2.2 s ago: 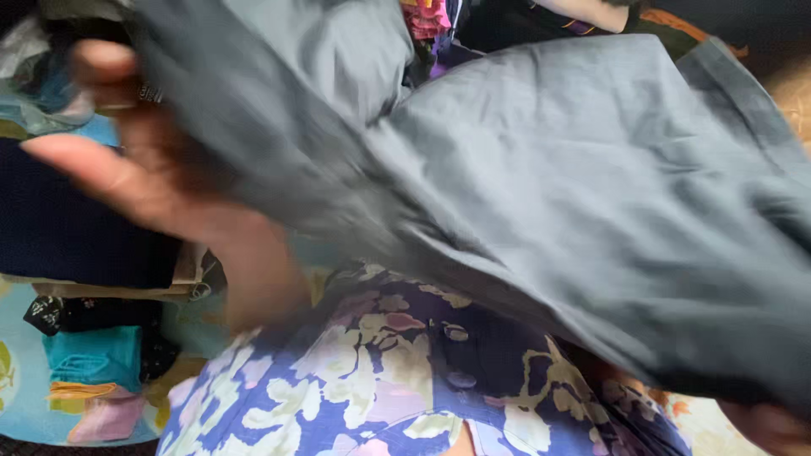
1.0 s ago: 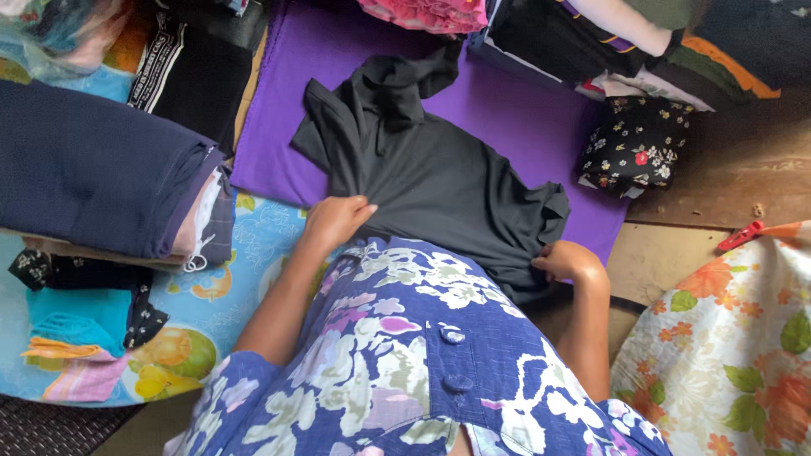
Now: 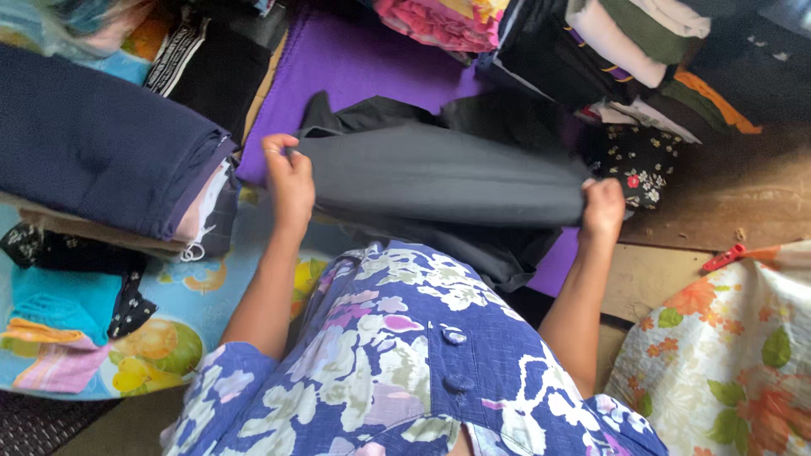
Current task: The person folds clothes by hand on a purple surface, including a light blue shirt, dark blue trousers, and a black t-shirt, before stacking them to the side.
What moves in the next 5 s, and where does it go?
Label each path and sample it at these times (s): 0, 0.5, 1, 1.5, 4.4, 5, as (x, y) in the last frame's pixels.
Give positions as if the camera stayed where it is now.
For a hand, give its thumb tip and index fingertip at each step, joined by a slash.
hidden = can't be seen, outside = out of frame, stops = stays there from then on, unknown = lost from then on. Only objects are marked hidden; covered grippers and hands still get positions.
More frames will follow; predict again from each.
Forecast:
black t-shirt: (444, 177) (459, 187) (431, 185) (490, 192) (531, 203) (408, 171)
left hand: (298, 159)/(290, 146) (349, 161)/(353, 156) (322, 118)/(328, 116) (295, 101)/(294, 106) (317, 248)/(318, 237) (278, 250)/(281, 240)
right hand: (584, 183)/(589, 192) (567, 200)/(564, 197) (602, 216)/(603, 209) (716, 239)/(713, 249) (686, 24)/(690, 9) (374, 95)/(374, 66)

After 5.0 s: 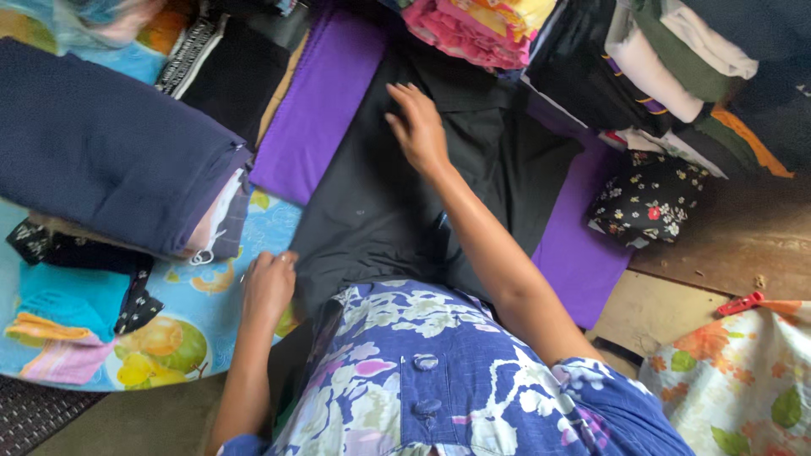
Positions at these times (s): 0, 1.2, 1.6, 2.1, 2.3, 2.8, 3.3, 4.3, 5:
black t-shirt: (424, 196) (453, 180) (451, 180) (453, 168) (457, 164) (461, 176) (466, 189) (459, 185) (461, 182)
left hand: (290, 266)/(293, 256) (347, 175)/(329, 155) (383, 93)/(368, 77) (401, 93)/(380, 82) (427, 158)/(429, 129) (426, 102)/(419, 69) (422, 116)/(428, 118) (410, 74)/(410, 71) (407, 88)/(402, 58)
right hand: (396, 118)/(398, 90) (543, 223)/(571, 223) (551, 167)/(589, 156) (542, 149)/(560, 134) (499, 169)/(525, 143) (496, 136)/(508, 112) (484, 102)/(486, 89) (514, 127)/(516, 137) (521, 122)/(535, 106)

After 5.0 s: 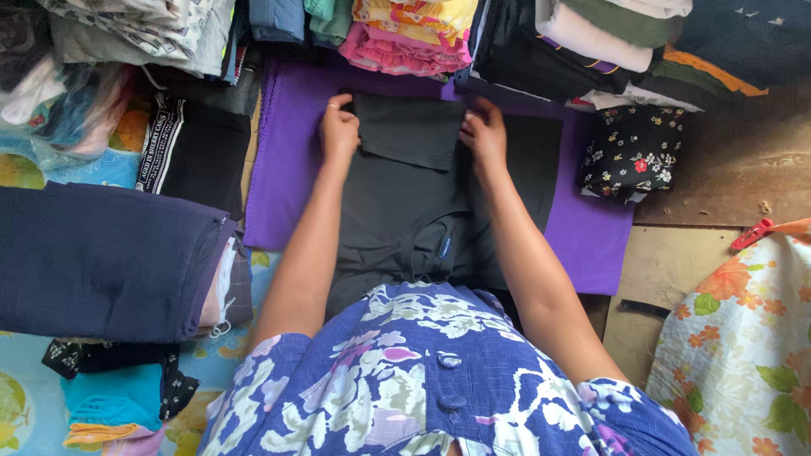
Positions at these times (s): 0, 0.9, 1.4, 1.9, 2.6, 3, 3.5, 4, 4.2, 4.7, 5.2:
black t-shirt: (431, 190) (441, 183) (440, 191) (433, 190) (424, 200) (423, 188) (419, 185) (414, 195) (411, 198) (399, 229) (404, 235)
left hand: (355, 119)/(344, 94) (419, 195)/(416, 160) (441, 271)/(441, 268) (419, 263)/(419, 259) (318, 240)/(302, 231) (326, 216)/(319, 197) (372, 157)/(357, 128) (338, 139)/(320, 130) (329, 141)/(318, 128) (300, 206)/(303, 196) (330, 190)/(315, 181)
right hand: (471, 119)/(481, 100) (498, 230)/(530, 207) (517, 256)/(541, 240) (523, 253)/(545, 241) (517, 268)/(514, 264) (516, 242)/(527, 250) (481, 157)/(506, 133) (509, 148)/(533, 135) (515, 159)/(528, 151) (509, 267)/(504, 255) (508, 236)/(520, 230)

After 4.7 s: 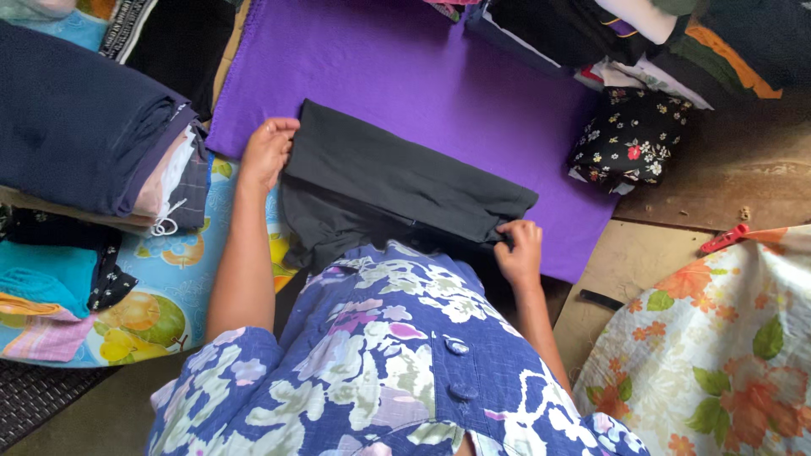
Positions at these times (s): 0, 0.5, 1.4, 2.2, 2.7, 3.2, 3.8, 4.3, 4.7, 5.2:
black t-shirt: (399, 184) (402, 191) (433, 140) (445, 146) (459, 142) (479, 147) (476, 145) (471, 142) (444, 145) (429, 149)
left hand: (289, 138)/(293, 127) (326, 126)/(311, 112) (340, 40)/(311, 16) (320, 166)/(300, 155) (350, 81)/(335, 79) (436, 86)/(442, 54) (421, 54)/(413, 13) (399, 56)/(390, 21) (347, 138)/(324, 106) (322, 184)/(319, 181)
right hand: (507, 242)/(504, 229) (510, 210)/(525, 206) (567, 112)/(601, 91) (528, 225)/(544, 230) (524, 255)/(535, 267) (530, 162)/(536, 156) (552, 107)/(589, 91) (479, 133)/(508, 110) (434, 181)/(444, 150) (501, 225)/(526, 215)

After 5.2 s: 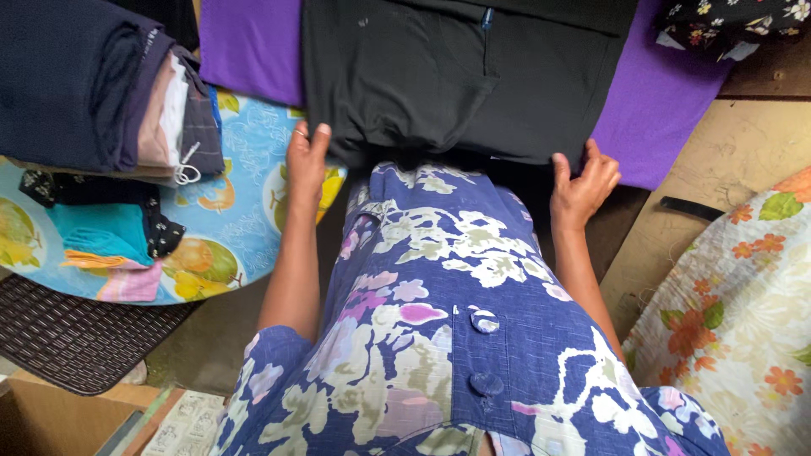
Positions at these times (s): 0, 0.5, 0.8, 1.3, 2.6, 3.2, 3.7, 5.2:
black t-shirt: (456, 63) (450, 69) (459, 61) (487, 56) (513, 31) (517, 20) (522, 37) outside
left hand: (326, 127)/(323, 122) (317, 145)/(315, 135) (318, 151)/(319, 147) (331, 144)/(334, 150) (350, 107)/(344, 133) (359, 114)/(348, 94) (366, 80)/(348, 70) outside
right hand: (554, 157)/(589, 143) (557, 155)/(576, 158) (496, 166)/(505, 166) (424, 178)/(433, 181) (490, 116)/(477, 132) (466, 132)/(483, 133) (474, 81)/(496, 77) (684, 97)/(694, 72)

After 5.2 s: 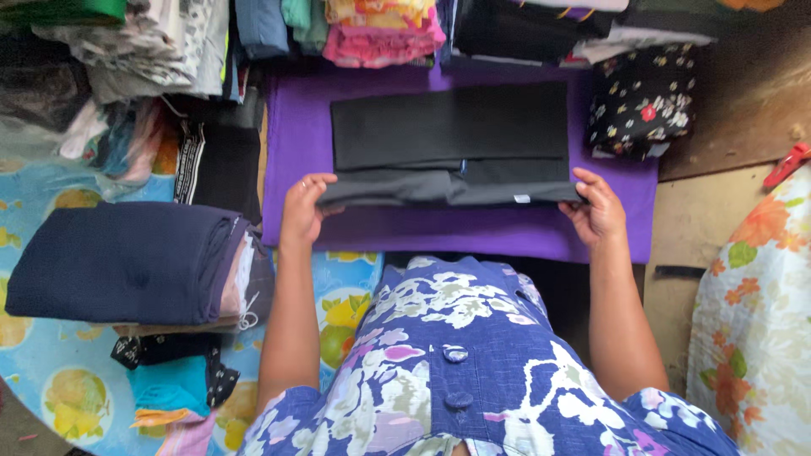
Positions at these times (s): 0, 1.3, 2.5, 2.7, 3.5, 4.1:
black t-shirt: (450, 146) (442, 164) (440, 178) (440, 176) (452, 171) (442, 176)
left hand: (322, 186)/(330, 181) (349, 200)/(333, 183) (325, 161)/(317, 160) (319, 156)/(314, 160) (332, 152)/(317, 136) (381, 167)/(375, 138)
right hand: (579, 185)/(579, 169) (534, 194)/(552, 175) (451, 153)/(452, 142) (409, 156)/(413, 142) (417, 137)/(432, 126) (485, 143)/(517, 107)

